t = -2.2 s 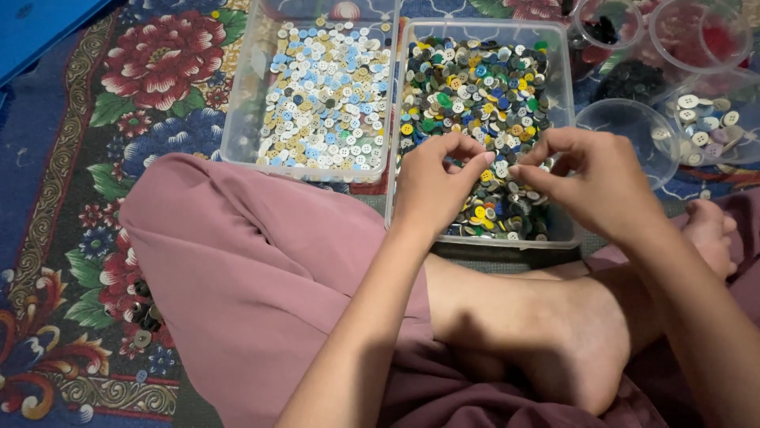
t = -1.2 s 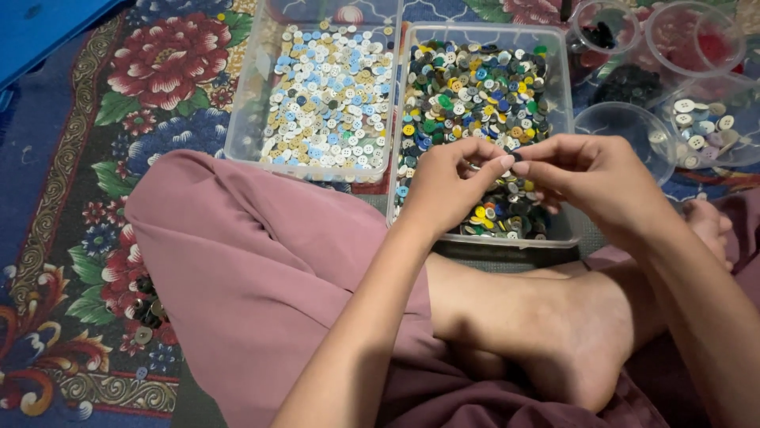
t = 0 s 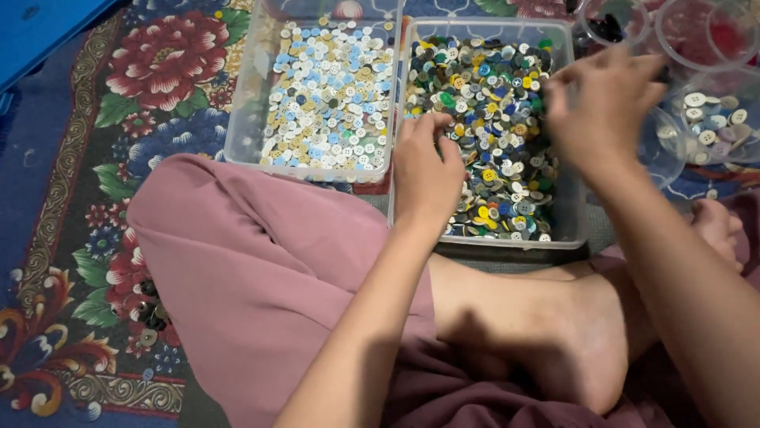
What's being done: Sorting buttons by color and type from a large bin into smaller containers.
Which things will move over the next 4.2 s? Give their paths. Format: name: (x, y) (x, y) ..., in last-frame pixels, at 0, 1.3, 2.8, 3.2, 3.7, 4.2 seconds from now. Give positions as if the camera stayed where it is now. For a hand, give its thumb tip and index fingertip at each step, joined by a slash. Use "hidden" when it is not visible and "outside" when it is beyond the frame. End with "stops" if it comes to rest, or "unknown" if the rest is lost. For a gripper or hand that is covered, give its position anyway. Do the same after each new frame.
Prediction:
left hand: (444, 143)/(448, 121) (478, 138)/(491, 124) (427, 130)/(422, 137) (444, 133)/(440, 140) (422, 142)/(421, 126) (435, 133)/(429, 130)
right hand: (561, 87)/(566, 83) (579, 110)/(574, 98) (759, 7)/(753, 1) (495, 129)/(493, 113) (625, 107)/(628, 109) (616, 121)/(622, 102)

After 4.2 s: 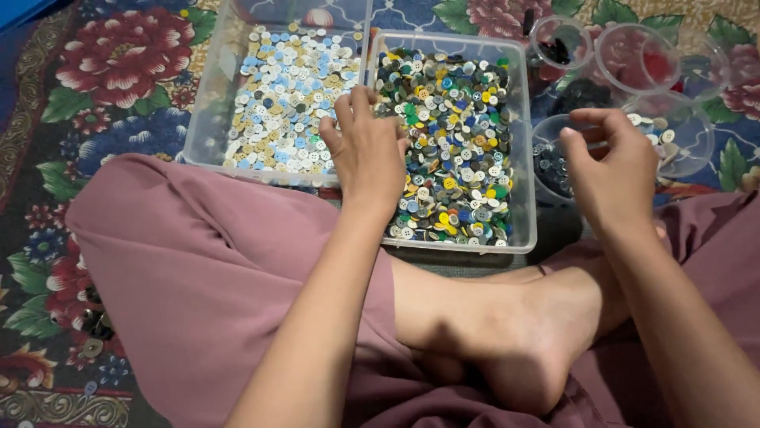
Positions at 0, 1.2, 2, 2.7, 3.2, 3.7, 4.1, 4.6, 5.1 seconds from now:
small dark button: hidden hidden hidden hidden hidden (456, 130) (633, 46) hidden hidden
left hand: (401, 141)/(395, 137) (408, 209)/(383, 187) (438, 131)/(418, 115) (408, 150)/(404, 144) (415, 141)/(407, 145) (454, 131)/(451, 136) (395, 133)/(402, 125) (424, 155)/(421, 146) (429, 166)/(424, 160)
right hand: (567, 136)/(572, 119) (510, 156)/(505, 154) (507, 96)/(480, 106) (448, 165)/(449, 152) (461, 141)/(464, 143) (466, 138)/(463, 129) (637, 56)/(636, 48) (446, 158)/(453, 152) (470, 151)/(476, 151)

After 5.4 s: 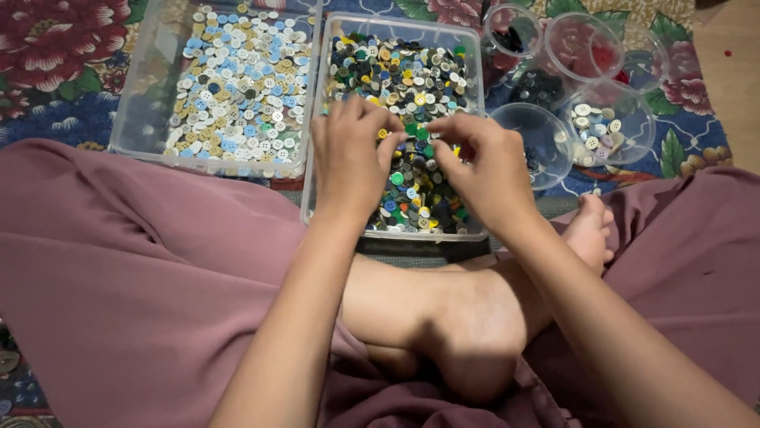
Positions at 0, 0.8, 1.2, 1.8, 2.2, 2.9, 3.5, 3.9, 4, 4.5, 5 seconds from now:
left hand: (401, 137)/(395, 137) (352, 106)/(354, 101) (357, 119)/(362, 102) (382, 130)/(369, 116) (374, 126)/(369, 122) (366, 109)/(362, 104) (359, 105)/(356, 93) (471, 108)/(478, 93) (513, 111)/(517, 101) (382, 63)/(384, 73) (331, 60)/(317, 50)
right hand: (436, 150)/(428, 133) (599, 58)/(599, 53) (598, 60)/(594, 50) (424, 115)/(416, 104) (402, 102)/(408, 92) (412, 87)/(417, 85) (407, 90)/(408, 89) (527, 70)/(526, 73) (546, 82)/(545, 88) outside (435, 69)/(426, 65)

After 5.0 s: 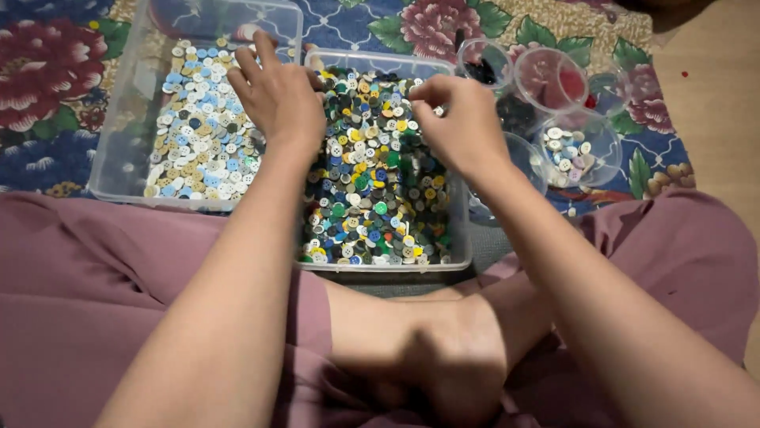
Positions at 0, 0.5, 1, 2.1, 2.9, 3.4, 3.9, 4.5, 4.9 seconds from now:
small dark button: hidden hidden hidden (361, 77) (560, 46) hidden hidden hidden hidden
left hand: (317, 90)/(304, 81) (305, 93)/(297, 96) (304, 96)/(295, 96) (305, 101)/(298, 100) (342, 90)/(346, 96) (347, 95)/(345, 91) (405, 94)/(403, 92) (352, 89)/(355, 93) (396, 92)/(401, 88)
right hand: (420, 104)/(411, 100) (340, 91)/(339, 83) (342, 71)/(346, 73) (368, 83)/(368, 86) (554, 51)/(560, 49) (471, 86)/(462, 83) (456, 92)/(451, 81) (553, 68)/(563, 46) (525, 89)/(524, 75)

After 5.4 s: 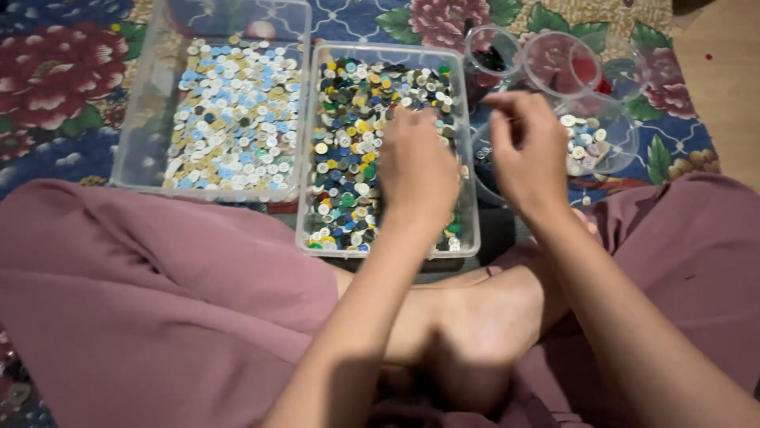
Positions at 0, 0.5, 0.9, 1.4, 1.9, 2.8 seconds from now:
left hand: (430, 151)/(428, 127) (403, 209)/(395, 163) (357, 192)/(358, 172) (354, 174)/(356, 175) (372, 167)/(379, 174) (316, 189)/(324, 175)
right hand: (495, 118)/(483, 105) (440, 161)/(424, 145) (428, 173)/(411, 159) (425, 173)/(408, 161) (383, 160)/(379, 157) (356, 188)/(341, 181)

